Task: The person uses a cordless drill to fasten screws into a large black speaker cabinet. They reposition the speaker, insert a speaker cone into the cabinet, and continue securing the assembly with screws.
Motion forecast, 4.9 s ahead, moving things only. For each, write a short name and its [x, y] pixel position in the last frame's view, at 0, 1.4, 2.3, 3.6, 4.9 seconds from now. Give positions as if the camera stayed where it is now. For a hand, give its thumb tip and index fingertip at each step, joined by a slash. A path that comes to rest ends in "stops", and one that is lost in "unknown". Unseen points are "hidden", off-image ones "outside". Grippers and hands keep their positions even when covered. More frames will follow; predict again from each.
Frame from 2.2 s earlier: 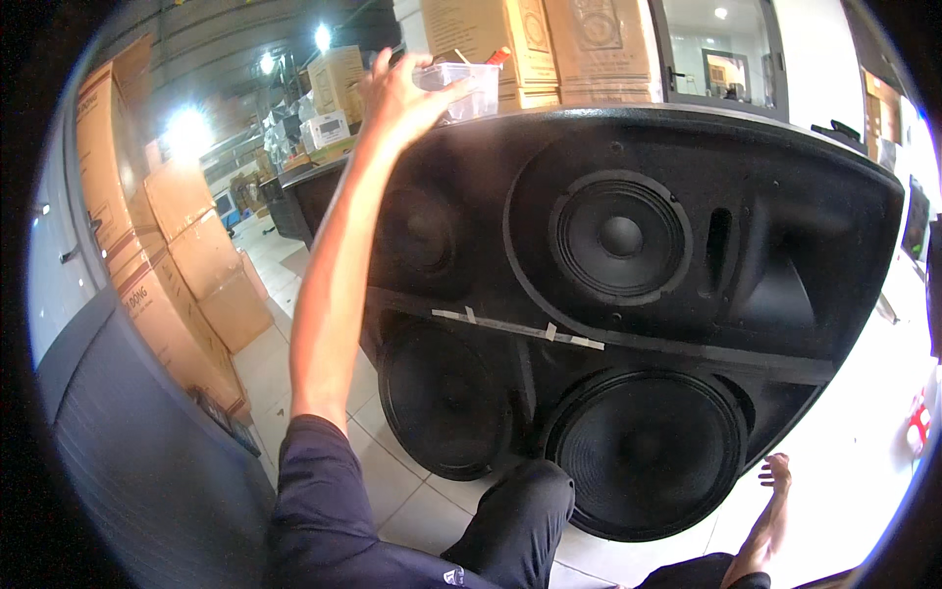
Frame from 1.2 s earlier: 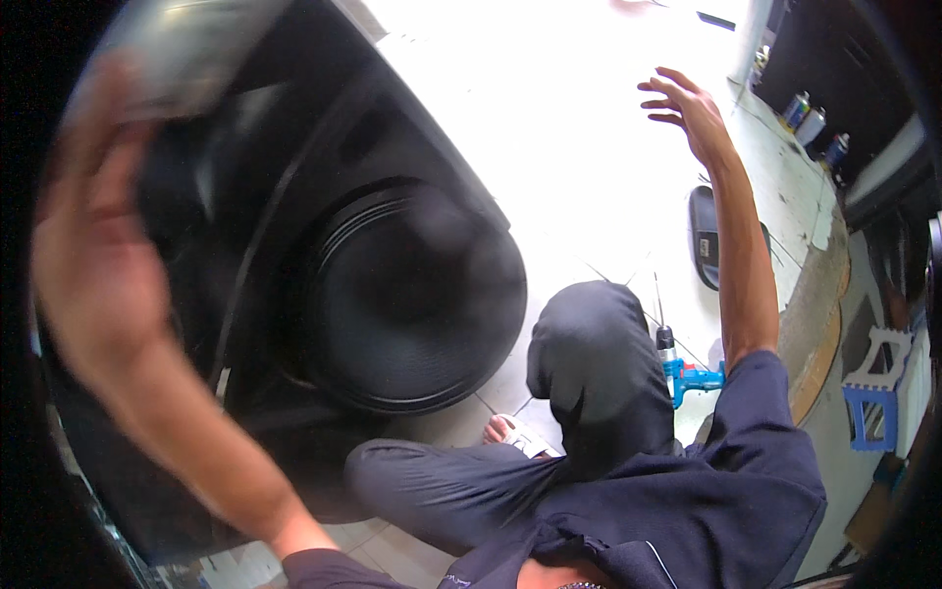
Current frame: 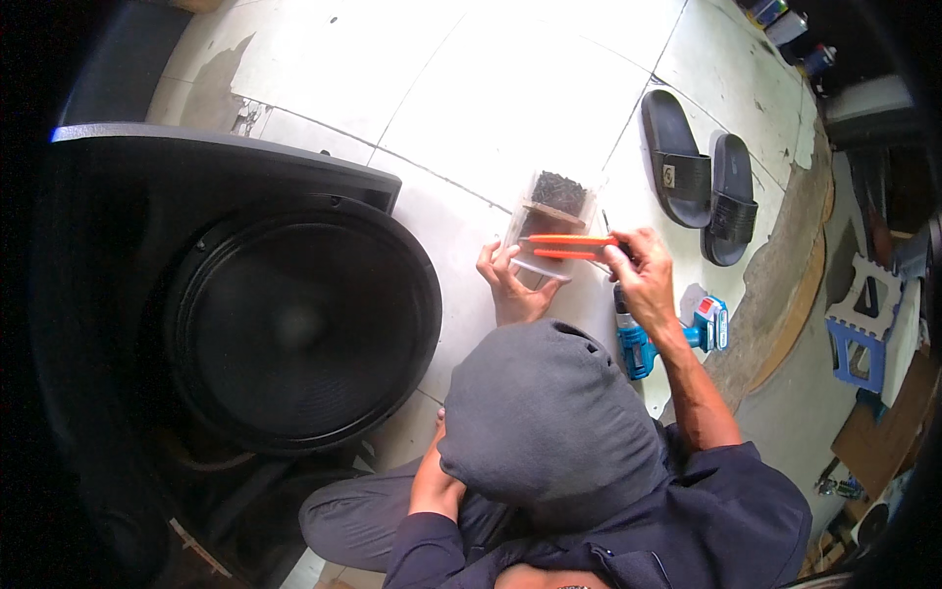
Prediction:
clear plastic box of screws: [548, 228] [522, 253] stops
orange utility knife: [571, 246] hidden [606, 251] stops
large black speaker cone: [302, 324] [306, 313] [339, 314] [273, 335] [313, 274]
left hand: [565, 279]/[514, 245] [181, 376]/[171, 363] [188, 394]/[189, 391] [167, 466]/[157, 472] [288, 578]/[265, 568]
right hand: [614, 249]/[614, 236] outside/[399, 566] [449, 343]/[446, 317] [369, 306]/[379, 316] [363, 298]/[373, 300]

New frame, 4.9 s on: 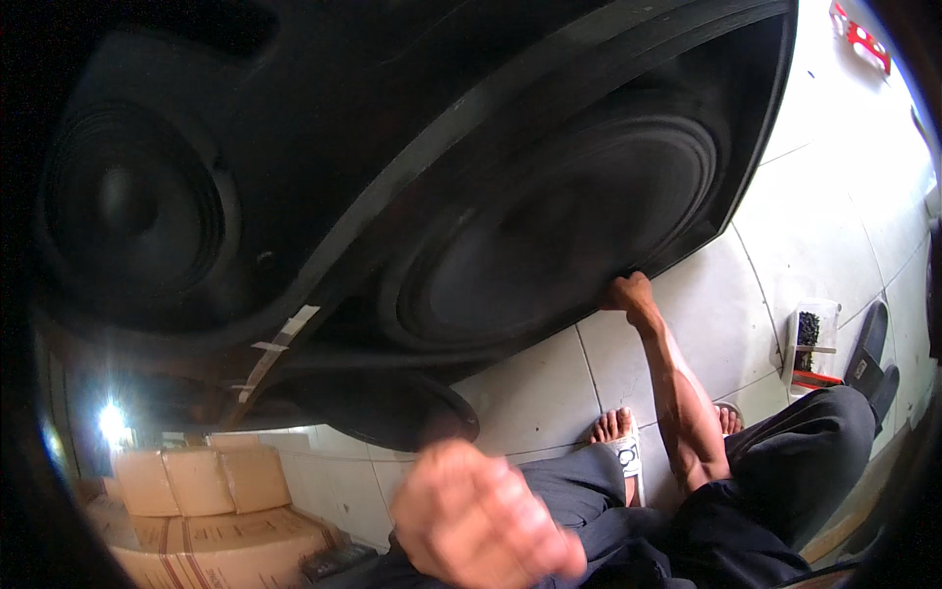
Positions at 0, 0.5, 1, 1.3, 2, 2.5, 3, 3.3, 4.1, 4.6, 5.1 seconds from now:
large black speaker cone: [552, 228] [574, 230] [565, 192] [540, 186] [542, 173] [540, 177] [541, 190] [548, 187] [553, 205] [560, 204] [543, 193]
left hand: [521, 495]/[514, 465] [480, 371]/[471, 377] [599, 440]/[578, 433] [620, 455]/[578, 416] [560, 401]/[549, 379] [546, 400]/[532, 394] [495, 327]/[515, 325] [498, 326]/[517, 327] [502, 326]/[521, 324] [502, 327]/[514, 329] [498, 328]/[501, 329]
right hand: [608, 282]/[609, 290] [608, 291]/[613, 295] [608, 285]/[609, 292] [604, 266]/[597, 268] [608, 263]/[603, 266] [608, 286]/[612, 280] [633, 261]/[639, 263] [675, 232]/[682, 235] [686, 227]/[692, 221] [679, 226]/[695, 214] [673, 230]/[682, 225]

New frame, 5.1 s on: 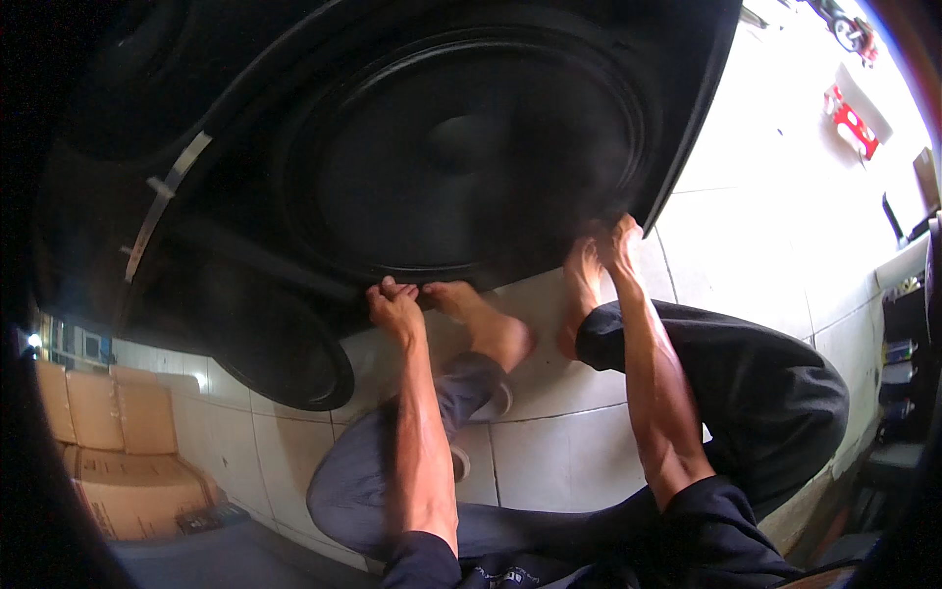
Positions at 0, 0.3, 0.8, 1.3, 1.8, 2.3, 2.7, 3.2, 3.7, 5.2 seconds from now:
large black speaker cone: [468, 152] [452, 158] [477, 145] [485, 140] [477, 155] [484, 159] [465, 169] [465, 160] [468, 154] [464, 161]
left hand: [388, 278]/[392, 282] [386, 282]/[387, 284] [392, 273]/[395, 281] [399, 272]/[396, 280] [390, 274]/[392, 284] [394, 275]/[398, 282] [366, 281]/[355, 281] [284, 182]/[264, 186] [283, 182]/[263, 190] [270, 186]/[255, 191]

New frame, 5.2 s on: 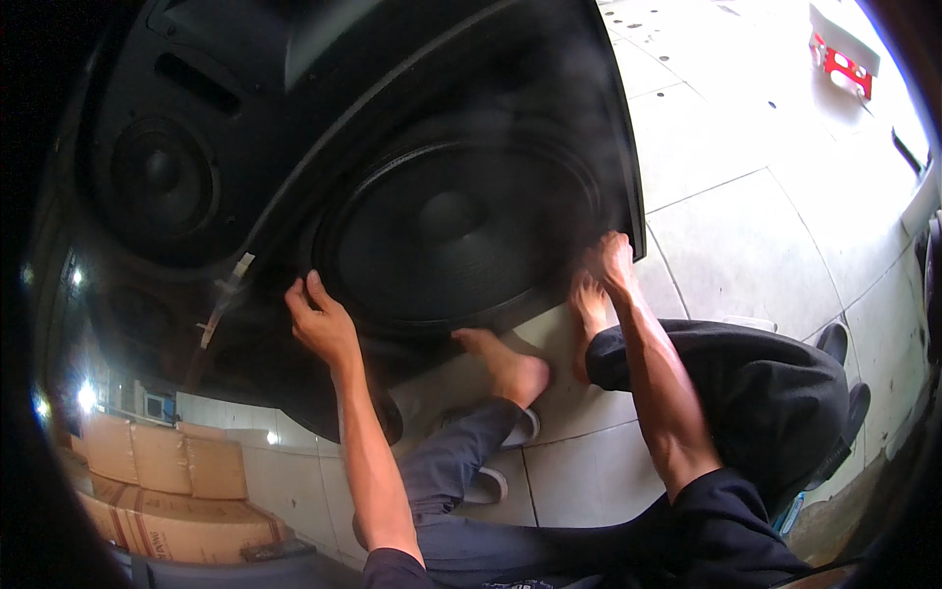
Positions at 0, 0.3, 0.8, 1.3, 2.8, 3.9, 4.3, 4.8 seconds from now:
blue cordless drill: hidden hidden hidden hidden [746, 489] [769, 503] [765, 518] [808, 485]
left hand: [313, 275]/[302, 278] [329, 283]/[305, 276] [331, 295]/[307, 275] [501, 363]/[496, 342] [710, 308]/[707, 304] [708, 321]/[722, 310] [716, 311]/[725, 313] [737, 285]/[739, 287]
right hand: [590, 250]/[599, 248] [577, 273]/[589, 268] outside unknown

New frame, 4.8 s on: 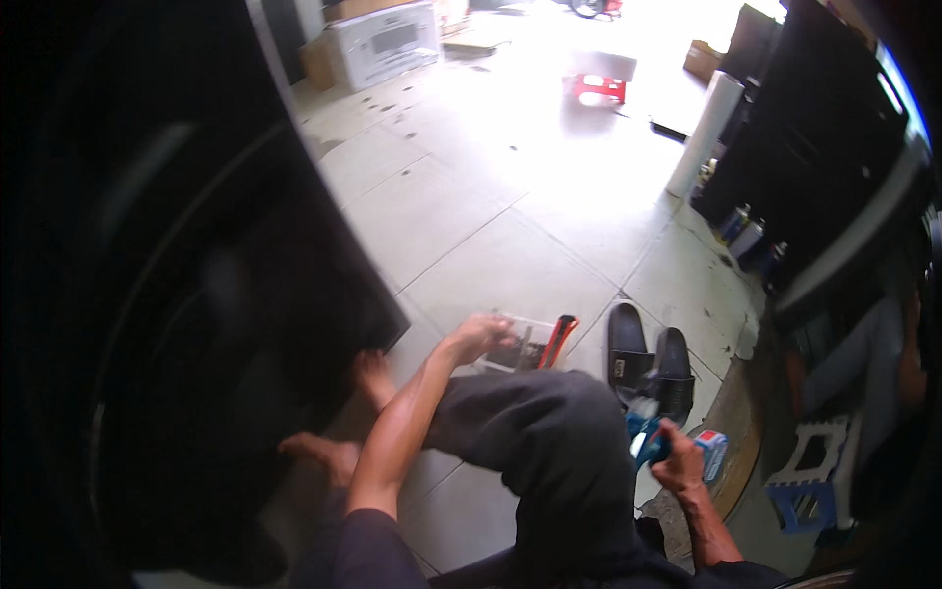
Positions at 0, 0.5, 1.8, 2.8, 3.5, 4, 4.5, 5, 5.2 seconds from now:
blue cordless drill: [655, 439] [796, 447] [268, 540] [384, 508] [378, 511] [387, 512] [388, 512] [381, 512] [377, 514]
small black screw: hidden hidden [187, 328] [162, 308] stops
left hand: [506, 322]/[511, 322] [298, 363]/[308, 360] [168, 332]/[187, 316] [151, 324]/[175, 290] stops
right hand: [660, 454]/[665, 427] [743, 369]/[725, 310] [388, 523]/[418, 460] [464, 489]/[506, 434] [446, 491]/[486, 442] [455, 500]/[492, 451] [464, 488]/[500, 441] [454, 476]/[490, 430] [450, 471]/[484, 425]

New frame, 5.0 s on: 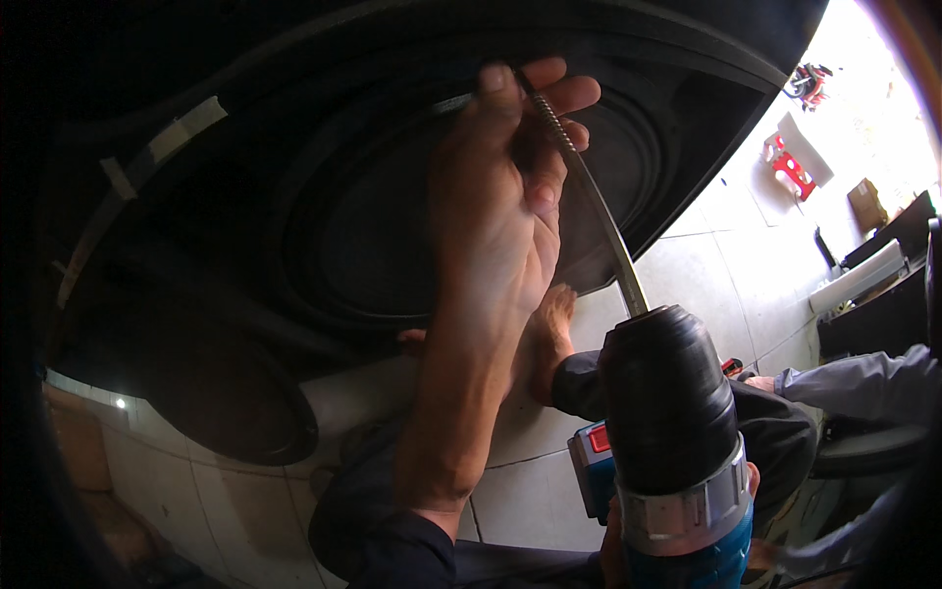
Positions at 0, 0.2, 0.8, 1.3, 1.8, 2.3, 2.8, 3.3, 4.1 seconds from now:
blue cordless drill: [680, 498] [680, 498] [691, 503] [695, 504] [664, 479] [701, 501] [709, 511] [647, 549] [626, 553]
small black screw: [517, 71] [514, 68] [516, 67] [518, 65] [516, 93] hidden hidden hidden hidden
left hand: [481, 68]/[554, 80] [488, 67]/[553, 71] [487, 76]/[550, 72] [504, 72]/[558, 64] [496, 103]/[547, 98] [487, 356]/[497, 354] [488, 412]/[498, 409] [451, 414]/[471, 415] [457, 435]/[476, 433]
right hand: [683, 467]/[695, 431] [684, 462]/[695, 425] [687, 450]/[698, 413] [689, 446]/[698, 409] [691, 461]/[696, 423] [716, 514]/[682, 482] [675, 540]/[707, 491] [656, 540]/[647, 535] [644, 541]/[621, 541]

